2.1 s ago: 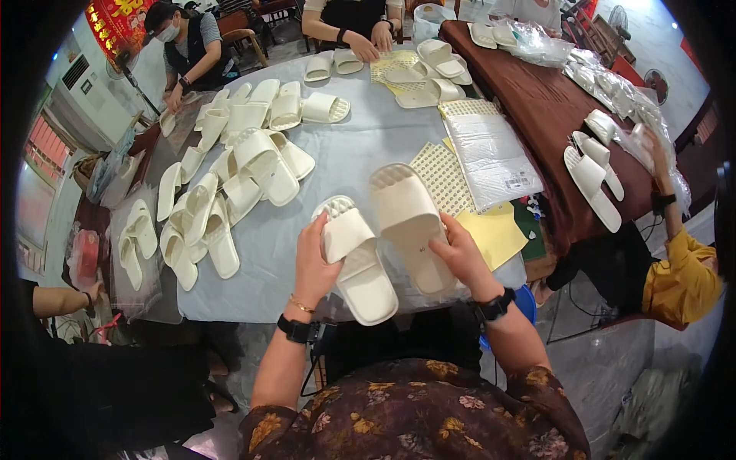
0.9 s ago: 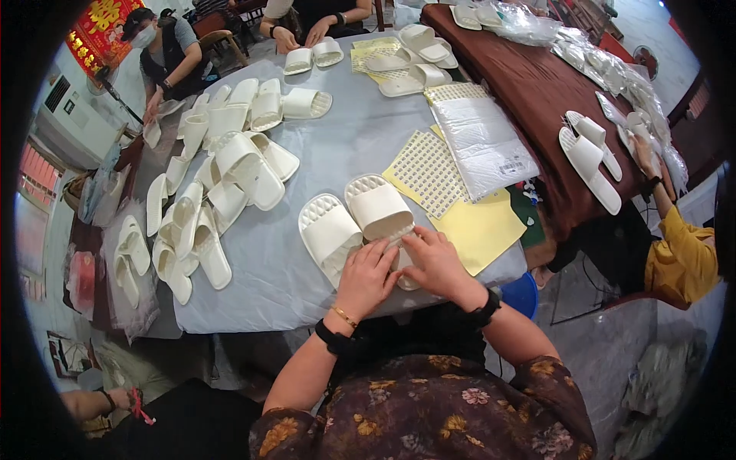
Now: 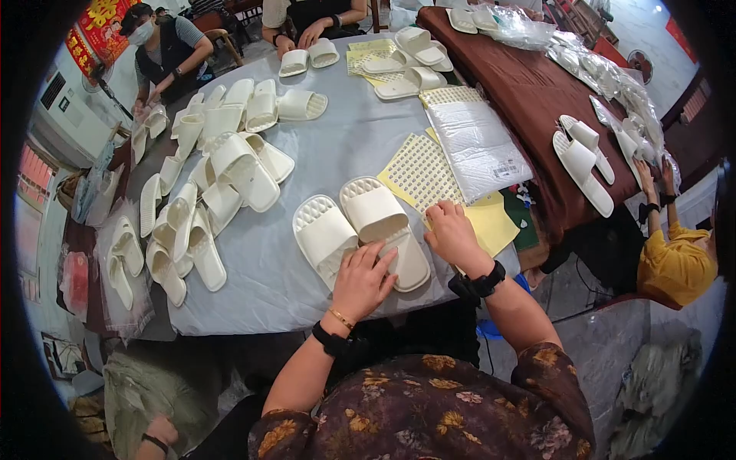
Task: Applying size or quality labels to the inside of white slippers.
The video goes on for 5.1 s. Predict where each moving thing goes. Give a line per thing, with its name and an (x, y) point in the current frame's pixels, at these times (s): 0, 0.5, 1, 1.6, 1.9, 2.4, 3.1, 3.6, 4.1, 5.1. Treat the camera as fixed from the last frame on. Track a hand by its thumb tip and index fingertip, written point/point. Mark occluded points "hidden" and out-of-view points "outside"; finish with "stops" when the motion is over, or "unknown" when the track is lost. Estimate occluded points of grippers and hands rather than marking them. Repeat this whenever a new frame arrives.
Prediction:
small label sticker: hidden hidden hidden hidden (429, 209) (419, 204) hidden hidden hidden (398, 248)
right hand: (429, 235)/(432, 216) (429, 235)/(432, 217) (429, 235)/(432, 216) (431, 234)/(432, 214) (432, 215)/(431, 205) (422, 209)/(419, 207) (425, 209)/(422, 205) (427, 207)/(425, 202) (439, 208)/(439, 202) (403, 247)/(406, 245)

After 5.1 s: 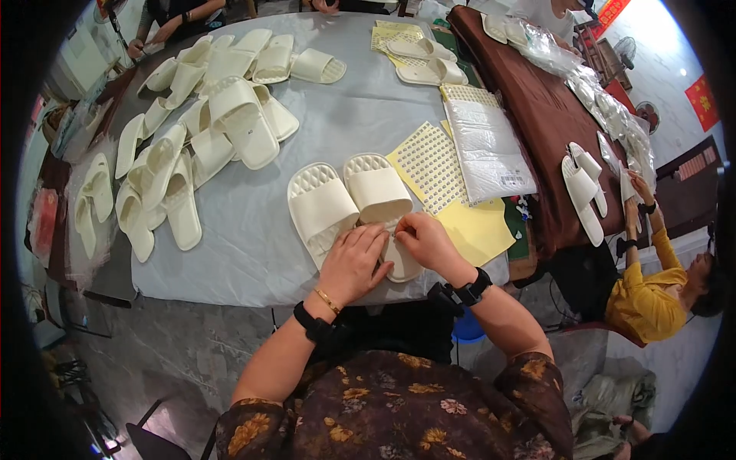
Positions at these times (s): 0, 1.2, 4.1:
left hand: (388, 264)/(386, 233) (378, 244)/(367, 220) (310, 256)/(303, 233)
right hand: (398, 234)/(401, 232) (409, 247)/(413, 238) (646, 230)/(642, 236)

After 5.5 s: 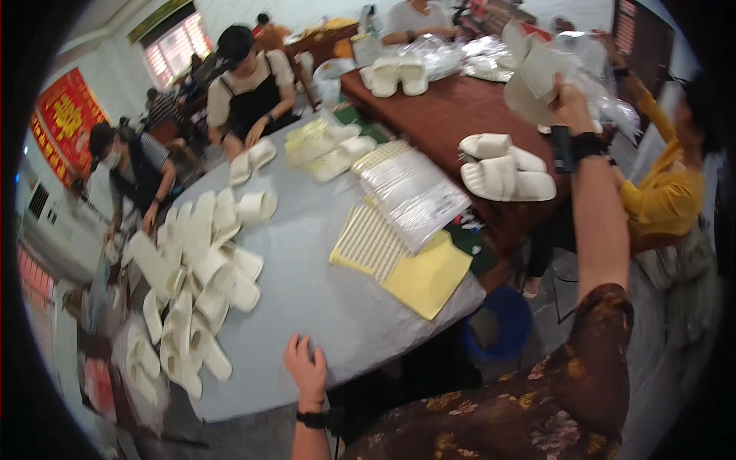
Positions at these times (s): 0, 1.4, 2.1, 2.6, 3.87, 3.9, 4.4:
white slipper: (529, 94) (299, 337) (295, 326) stops
white slipper: (541, 60) (335, 301) (340, 297) stops
left hand: (317, 352)/(306, 340) (306, 363)/(278, 345) (364, 344)/(355, 323) (370, 343)/(357, 322) stops
right hand: (550, 69)/(544, 74) (371, 317)/(367, 298) (395, 292)/(393, 285) (415, 254)/(414, 252) stops

